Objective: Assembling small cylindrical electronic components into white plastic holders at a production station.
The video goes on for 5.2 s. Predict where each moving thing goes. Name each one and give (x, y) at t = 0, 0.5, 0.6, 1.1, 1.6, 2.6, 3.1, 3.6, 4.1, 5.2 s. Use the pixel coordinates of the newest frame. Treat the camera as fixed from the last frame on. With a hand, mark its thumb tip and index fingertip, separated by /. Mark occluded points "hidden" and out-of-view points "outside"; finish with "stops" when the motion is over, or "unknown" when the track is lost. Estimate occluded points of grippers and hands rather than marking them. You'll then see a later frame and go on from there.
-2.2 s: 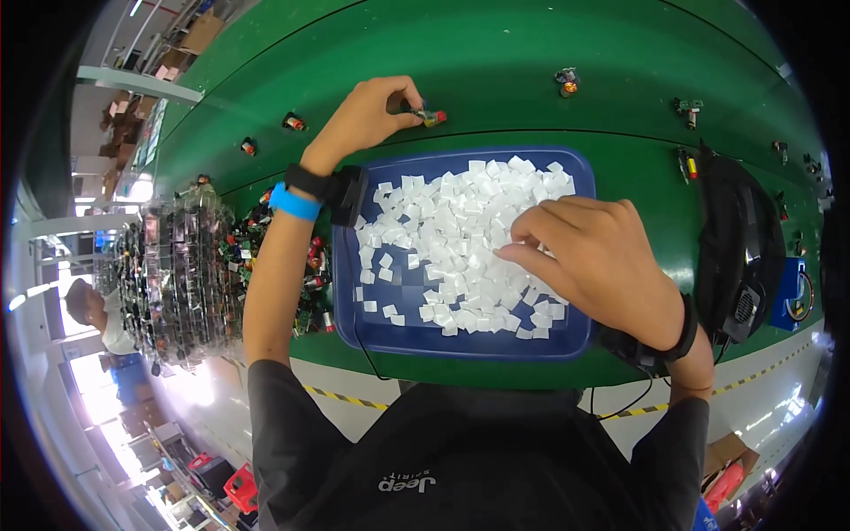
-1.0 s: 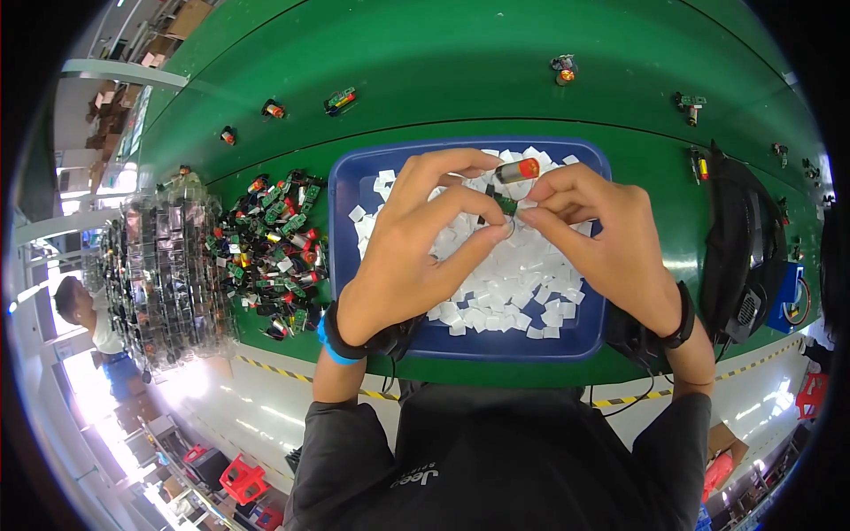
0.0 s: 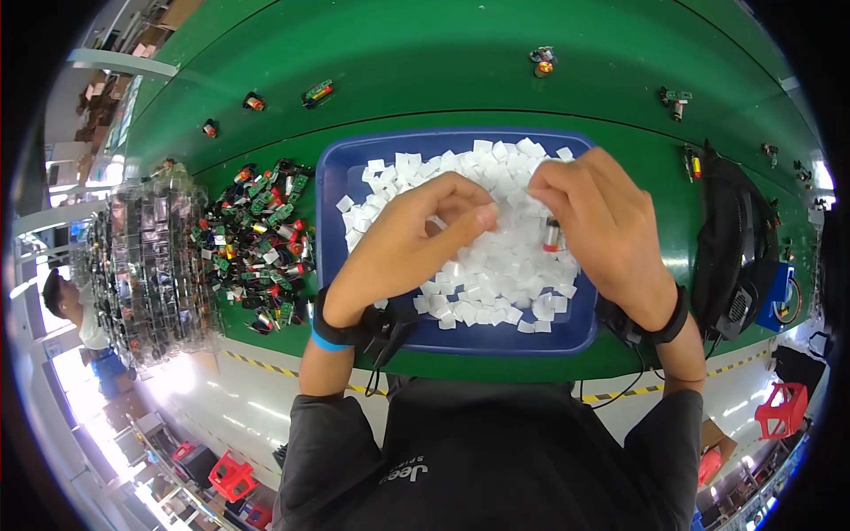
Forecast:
red-capped cylinder with wired circuit board: (551, 232) (587, 243) (574, 245) (551, 185) (468, 215) (551, 196) (547, 218) (536, 238) (516, 219) (536, 208)
left hand: (490, 212)/(483, 204) (472, 219)/(467, 216) (460, 225)/(453, 222) (462, 211)/(454, 222) (445, 197)/(459, 223) (531, 247)/(531, 208) (506, 226)/(517, 216) (515, 232)/(524, 246) (512, 240)/(535, 211) (527, 246)/(514, 177)
right hand: (542, 196)/(549, 179) (568, 227)/(583, 207) (559, 246)/(582, 238) (561, 227)/(573, 226) (521, 255)/(543, 249) (555, 212)/(551, 174) (558, 237)/(560, 212) (560, 248)/(566, 226) (559, 251)/(558, 238) (549, 242)/(557, 213)

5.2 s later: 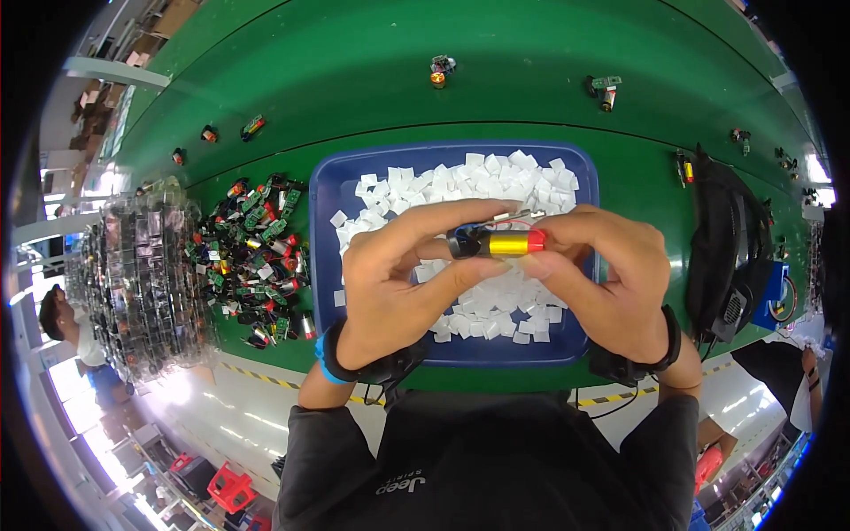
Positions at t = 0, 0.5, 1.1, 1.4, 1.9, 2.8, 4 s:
red-capped cylinder with wired circuit board: (497, 240) (500, 232) (389, 163) (337, 135) (278, 107) stops
red-capped cylinder with wired circuit board: (441, 70) (441, 70) (441, 70) (419, 80) (403, 118) (540, 175) (547, 211)
left hand: (499, 270)/(486, 201) (484, 240)/(492, 209) (376, 66)/(365, 58) (413, 75)/(412, 63) (401, 122)/(404, 99) (506, 193)/(518, 152) (508, 238)/(512, 188)
right hand: (521, 265)/(529, 236) (517, 239)/(502, 238) (497, 281)/(497, 246) (500, 284)/(505, 256) (499, 278)/(502, 253) (543, 201)/(549, 154) (547, 219)/(562, 152)

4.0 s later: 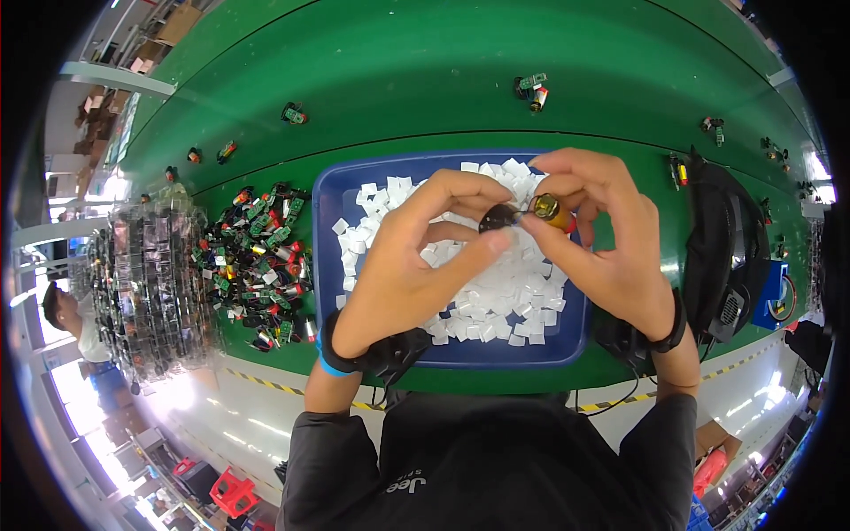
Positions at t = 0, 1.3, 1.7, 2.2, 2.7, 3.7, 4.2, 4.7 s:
red-capped cylinder with wired circuit board: (531, 214) (500, 196) (500, 205) (463, 221) (467, 252) (511, 230) (524, 217) (530, 220)
left hand: (498, 240)/(501, 194) (416, 199)/(419, 175) (421, 202)/(427, 189) (401, 197)/(415, 188) (409, 180)/(441, 172) (517, 262)/(526, 209) (516, 243)/(514, 180) (513, 248)/(506, 190)
right hand: (536, 222)/(547, 158) (518, 201)/(535, 187) (500, 225)/(510, 195) (480, 242)/(487, 229) (495, 264)/(510, 255) (548, 237)/(553, 228) (545, 265)/(562, 228) (548, 238)/(563, 203)

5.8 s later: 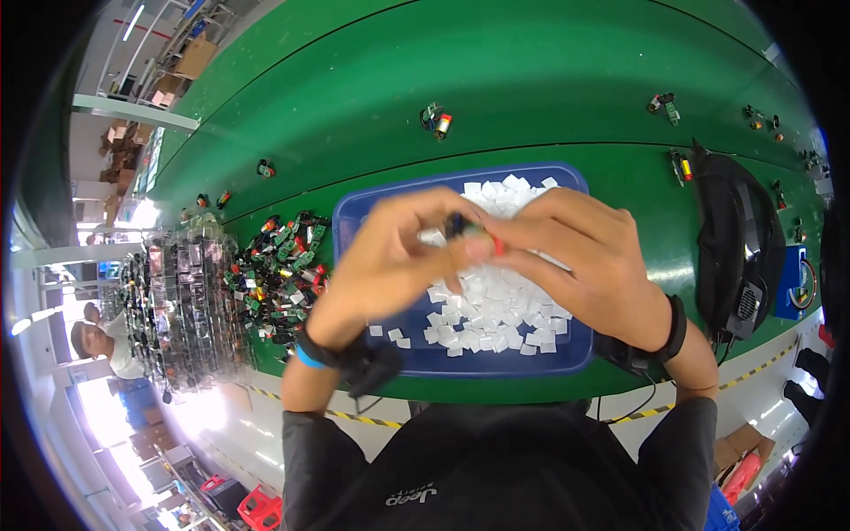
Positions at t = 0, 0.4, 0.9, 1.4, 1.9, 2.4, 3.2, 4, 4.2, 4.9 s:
red-capped cylinder with wired circuit board: (475, 235) (398, 178) (333, 135) stops
red-capped cylinder with wired circuit board: (436, 121) (436, 121) (457, 159) (475, 214) (460, 223) (472, 205) (516, 208) (519, 221) stops
left hand: (476, 217)/(478, 205) (374, 115)/(385, 89) (453, 172)/(454, 148) (469, 237)/(484, 203) (439, 236)/(440, 217) (460, 225)/(464, 229) (506, 237)/(519, 213) (501, 241)/(496, 205) (497, 245)/(497, 213) (516, 259)/(517, 205)
right hand: (511, 261)/(499, 221) (488, 260)/(492, 230) (495, 239)/(516, 208) (502, 252)/(514, 236) (499, 256)/(508, 247) (488, 234)/(488, 238) (543, 218)/(549, 200) (539, 236)/(539, 194) (544, 242)/(544, 206) (547, 249)/(542, 230)

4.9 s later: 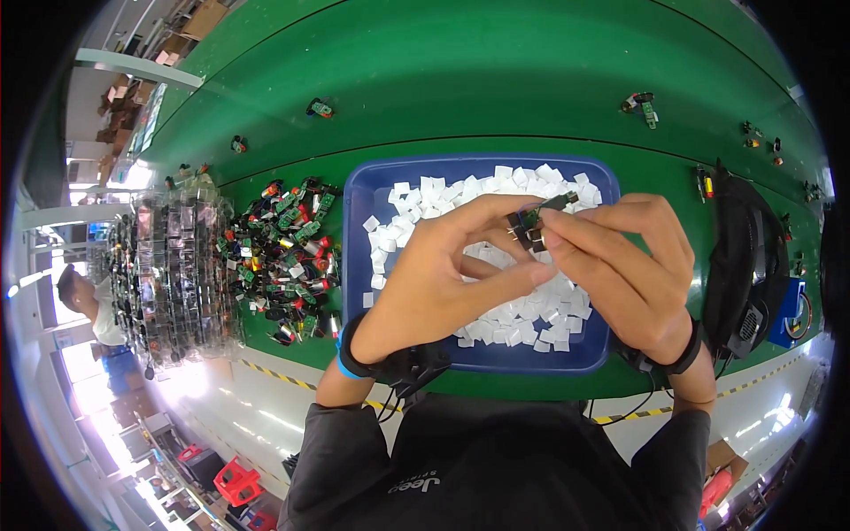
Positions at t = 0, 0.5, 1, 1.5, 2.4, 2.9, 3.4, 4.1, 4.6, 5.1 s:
red-capped cylinder with wired circuit board: (537, 224) (547, 233) (550, 242) (546, 233) (534, 250) (529, 268) (548, 224) (399, 108) stops
red-capped cylinder with wired circuit board: (640, 108) (640, 108) (640, 108) (640, 108) (640, 108) (640, 108) (640, 108) (543, 130) (517, 228) (512, 223)
left hand: (534, 261)/(540, 201) (542, 267)/(543, 207) (533, 262)/(535, 202) (535, 262)/(529, 200) (534, 280)/(539, 232) (535, 292)/(538, 267) (543, 230)/(541, 222) (470, 196)/(452, 141) (481, 267)/(484, 239) (483, 256)/(492, 236)
right hand: (570, 255)/(571, 234) (574, 258)/(580, 234) (553, 280)/(582, 235) (558, 263)/(568, 235) (559, 267)/(555, 241) (552, 288)/(532, 254) (561, 253)/(542, 216) (569, 147)/(563, 131) (549, 257)/(529, 230) (537, 255)/(530, 235)

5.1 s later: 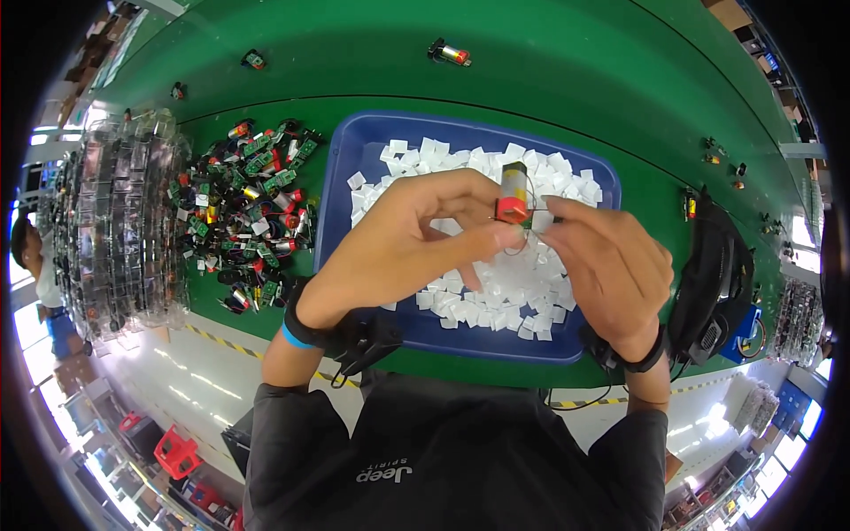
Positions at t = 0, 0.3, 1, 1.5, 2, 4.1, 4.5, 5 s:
red-capped cylinder with wired circuit board: (515, 202) (522, 195) (506, 189) (501, 186) (507, 193) (532, 223) (545, 244) (517, 251)
left hand: (514, 234)/(514, 213) (509, 235)/(505, 200) (497, 223)/(506, 198) (492, 209)/(507, 197) (495, 221)/(503, 203) (506, 264)/(507, 228) (503, 267)/(509, 232) (502, 268)/(521, 238)
right hand: (555, 241)/(559, 220) (547, 213)/(549, 200) (535, 238)/(539, 225) (548, 259)/(542, 238) (535, 236)/(541, 227) (551, 231)/(552, 197) (553, 260)/(565, 208) (545, 284)/(545, 261)

